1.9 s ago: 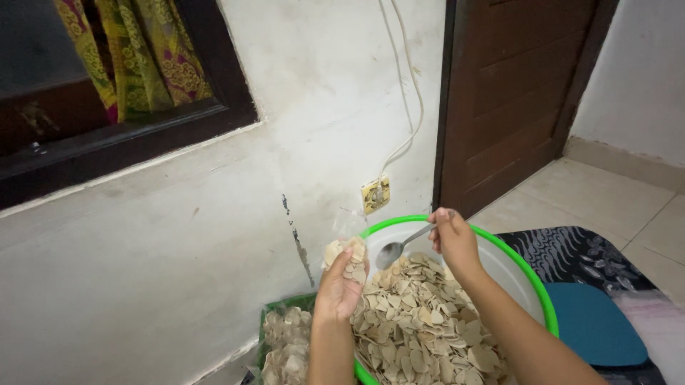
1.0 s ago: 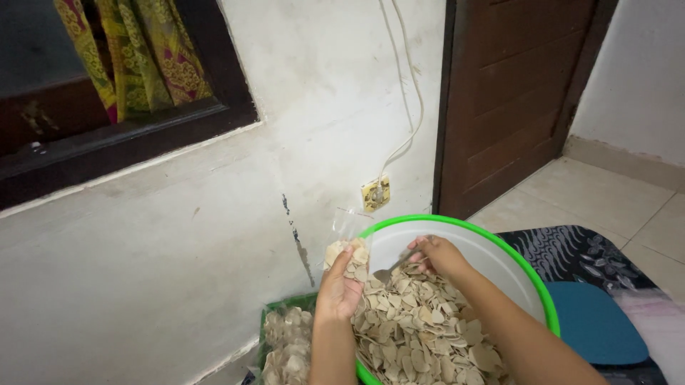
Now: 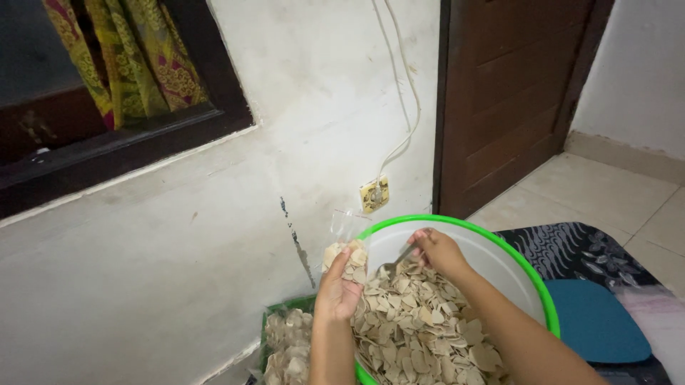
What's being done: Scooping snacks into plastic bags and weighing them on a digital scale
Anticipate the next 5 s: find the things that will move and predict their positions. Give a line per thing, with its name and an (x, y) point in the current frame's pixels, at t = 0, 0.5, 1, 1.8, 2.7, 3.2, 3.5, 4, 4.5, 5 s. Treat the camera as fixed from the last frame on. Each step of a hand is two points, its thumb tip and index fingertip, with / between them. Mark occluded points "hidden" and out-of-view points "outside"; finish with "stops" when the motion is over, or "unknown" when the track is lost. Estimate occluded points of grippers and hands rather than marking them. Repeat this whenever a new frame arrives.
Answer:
metal spoon: (401, 259) (407, 264) (406, 262) (409, 249) (426, 216) (404, 214) (422, 213) (404, 244) (405, 250) hidden
small plastic bag filled with crackers: (346, 255) (347, 254) (347, 254) (346, 255) (351, 257) (353, 256) (349, 254) (354, 258) (380, 265) (410, 255)
left hand: (350, 249)/(350, 245) (350, 249)/(351, 245) (350, 249)/(350, 244) (348, 249)/(349, 245) (331, 248)/(355, 240) (330, 247)/(356, 241) (327, 248)/(350, 240) (329, 248)/(359, 240) (335, 251)/(357, 246) (453, 329)/(506, 288)
right hand: (417, 234)/(411, 243) (433, 237)/(423, 246) (435, 236)/(424, 243) (449, 224)/(435, 232) (480, 196)/(465, 206) (440, 209)/(428, 214) (463, 199)/(449, 207) (391, 245)/(380, 231) (389, 250)/(393, 257) (414, 234)/(416, 235)

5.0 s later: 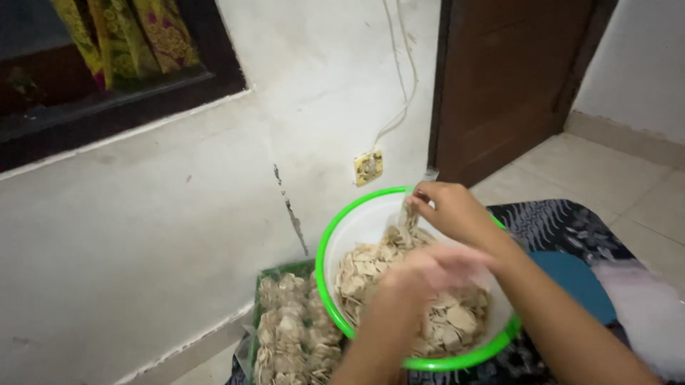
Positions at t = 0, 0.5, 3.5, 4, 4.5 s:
small plastic bag filled with crackers: (408, 222) (530, 215) (557, 282) stops
left hand: (446, 291)/(499, 254) (567, 330)/(603, 302) unknown
right hand: (413, 202)/(415, 203) (552, 189)/(556, 195) (595, 314)/(604, 301) (606, 319)/(616, 306) (601, 318)/(610, 302)

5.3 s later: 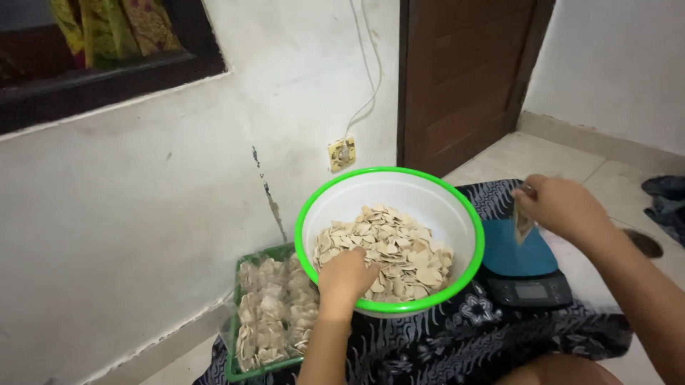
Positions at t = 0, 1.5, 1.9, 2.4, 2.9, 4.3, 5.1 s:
metal spoon: (636, 240) hidden (392, 234) (392, 236) hidden hidden (574, 260)
small plastic bag filled with crackers: (523, 217) (300, 243) (241, 338) (254, 332) (268, 320) hidden hidden
left hand: (379, 265)/(363, 260) (317, 251)/(294, 233) (243, 345)/(237, 328) (274, 336)/(255, 337) (281, 323)/(267, 331) (381, 219)/(378, 214) (386, 220)/(381, 219)
right hand: (517, 195)/(526, 192) (391, 246)/(392, 241) (388, 247)/(391, 250) (388, 250)/(390, 252) (388, 251)/(390, 254) (598, 223)/(586, 220) (571, 273)/(568, 255)

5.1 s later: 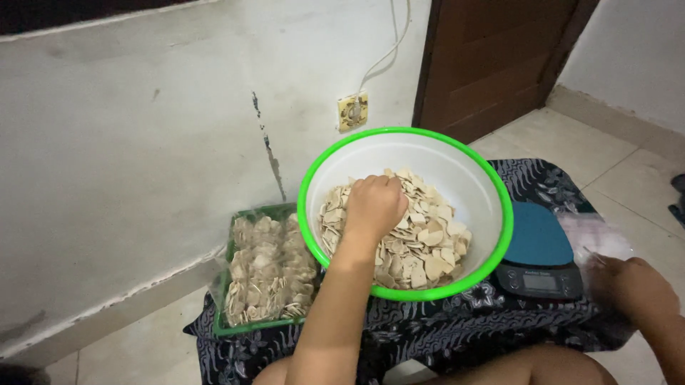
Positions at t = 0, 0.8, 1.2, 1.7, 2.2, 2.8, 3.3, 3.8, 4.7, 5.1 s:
metal spoon: (595, 257) (513, 224) (462, 203) (422, 204) (445, 175) (440, 185) (401, 161) (393, 162) (401, 161) (389, 170)
empty clear plastic bag: (592, 248) (515, 117) (388, 186) (391, 183) (368, 191) (378, 192) (382, 198) (374, 200) (382, 168) (359, 164)
left hand: (398, 193)/(393, 192) (397, 176)/(402, 185) (383, 158)/(380, 167) (373, 176)/(379, 163) (353, 189)/(357, 173) (367, 191)/(365, 180) (381, 198)/(380, 178) (391, 206)/(391, 182) (347, 154)/(358, 167) (332, 162)/(352, 163)
right hand: (589, 270)/(589, 251) (525, 171)/(514, 150) (404, 205)/(401, 198) (415, 204)/(408, 193) (433, 180)/(428, 179) (475, 151)/(461, 163) (435, 133)/(420, 144) (387, 143)/(384, 150) (441, 143)/(429, 138) (447, 141)/(415, 151)

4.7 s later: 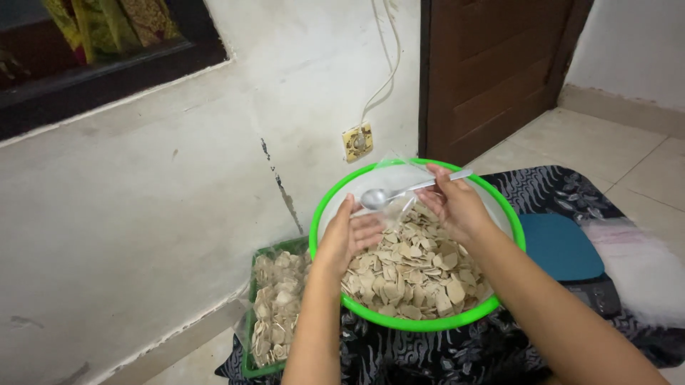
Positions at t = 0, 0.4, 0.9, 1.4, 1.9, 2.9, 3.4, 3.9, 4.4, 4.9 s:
metal spoon: (405, 190) (394, 201) (383, 199) (376, 201) (382, 200) (380, 210) (383, 216) (385, 218) (442, 210) (450, 201)
empty clear plastic bag: (385, 201) (364, 199) (366, 205) (360, 215) (359, 218) (366, 220) (365, 217) (361, 215) stops
left hand: (350, 193)/(364, 201) (338, 200)/(358, 198) (330, 194)/(349, 202) (324, 194)/(361, 198) (329, 198)/(358, 201) (328, 197)/(354, 201) (332, 200)/(361, 207) (331, 200)/(359, 204) stops
right hand: (440, 170)/(429, 166) (446, 168)/(416, 180) (429, 172)/(409, 179) (424, 176)/(404, 183) (438, 168)/(412, 184) (431, 196)/(408, 198) (431, 197)/(409, 205) (434, 195)/(412, 200) (475, 177)/(463, 192) (442, 204)/(448, 212)

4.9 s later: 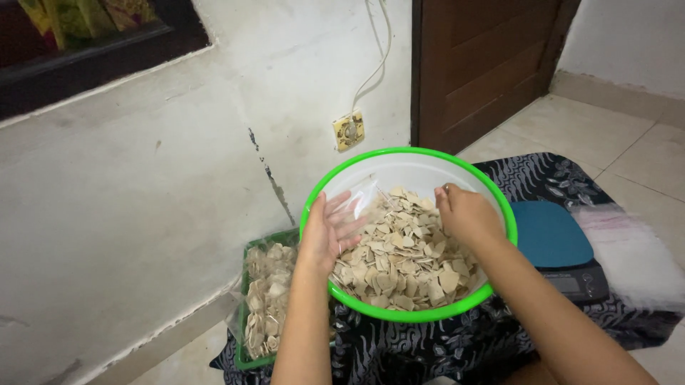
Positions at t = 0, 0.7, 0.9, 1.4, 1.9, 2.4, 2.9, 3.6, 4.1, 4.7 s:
metal spoon: (446, 190) (431, 220) (409, 256) (408, 207) (374, 259) (412, 232) (417, 227) (412, 243) (408, 234) (414, 204)
right hand: (439, 194)/(445, 201) (451, 176)/(446, 198) (417, 211)/(412, 226) (428, 195)/(420, 195) (396, 240)/(385, 242) (443, 184)/(428, 204) (417, 214)/(418, 217) (429, 197)/(417, 213) (417, 216)/(409, 216) (436, 188)/(428, 190)

